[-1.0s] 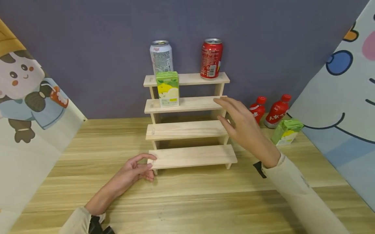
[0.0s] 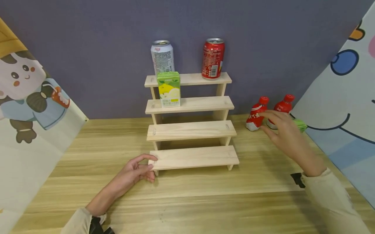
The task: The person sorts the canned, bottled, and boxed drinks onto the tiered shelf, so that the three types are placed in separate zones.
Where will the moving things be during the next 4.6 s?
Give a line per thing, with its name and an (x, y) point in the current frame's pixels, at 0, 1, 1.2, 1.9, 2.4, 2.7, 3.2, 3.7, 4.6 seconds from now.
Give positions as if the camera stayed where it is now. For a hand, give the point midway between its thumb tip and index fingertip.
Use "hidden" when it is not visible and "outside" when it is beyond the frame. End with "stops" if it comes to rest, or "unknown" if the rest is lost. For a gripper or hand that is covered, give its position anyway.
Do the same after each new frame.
green and yellow juice box: (300, 126) (288, 133) (289, 133) (289, 134) (287, 134) (286, 134) (280, 132) (273, 128) (260, 115)
right hand: (263, 123) (293, 126) (294, 126) (296, 126) (295, 125) (295, 125) (290, 123) (284, 121) (272, 109)

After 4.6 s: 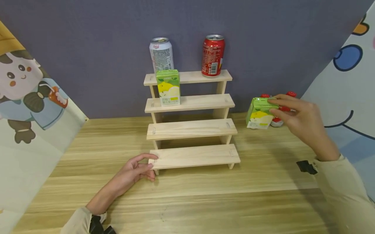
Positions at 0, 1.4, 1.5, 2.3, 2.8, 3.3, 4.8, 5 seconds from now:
green and yellow juice box: (261, 113) (219, 87) (216, 87) (211, 86) stops
red bottle with white stripes: (265, 96) (265, 96) (265, 96) (265, 96) (265, 96) (265, 96) (265, 96) (257, 112)
right hand: (274, 107) (230, 76) (226, 75) (219, 75) (227, 79) (236, 88) (264, 99) (263, 101)

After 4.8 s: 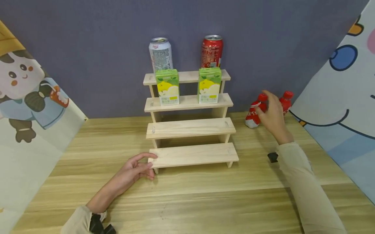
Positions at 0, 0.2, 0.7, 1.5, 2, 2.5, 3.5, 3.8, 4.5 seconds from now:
red bottle with white stripes: (255, 112) (255, 111) (255, 111) (254, 112) (250, 110) (247, 106) (251, 100) (243, 101) (214, 103)
right hand: (262, 98) (261, 100) (261, 101) (259, 102) (255, 100) (251, 96) (257, 91) (250, 92) (217, 96)

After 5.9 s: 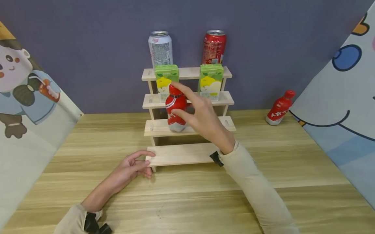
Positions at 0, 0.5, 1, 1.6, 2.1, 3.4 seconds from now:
right hand: (173, 98) (172, 96) (173, 96) (181, 98) (199, 104) (265, 84)

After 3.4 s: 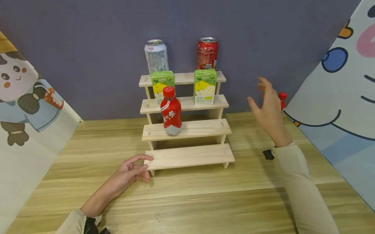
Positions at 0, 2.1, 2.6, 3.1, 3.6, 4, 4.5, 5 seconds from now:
red bottle with white lettering: (282, 102) (272, 111) (270, 111) (261, 111) (257, 107) (253, 104) (248, 102) (242, 102)
right hand: (257, 87) (281, 100) (278, 101) (268, 101) (264, 96) (261, 93) (256, 90) (250, 91)

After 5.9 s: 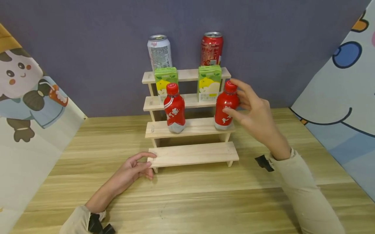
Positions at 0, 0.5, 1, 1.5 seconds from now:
red bottle with white lettering: (226, 106) (215, 108) (216, 107) hidden
right hand: (229, 96) (218, 97) (219, 96) unknown

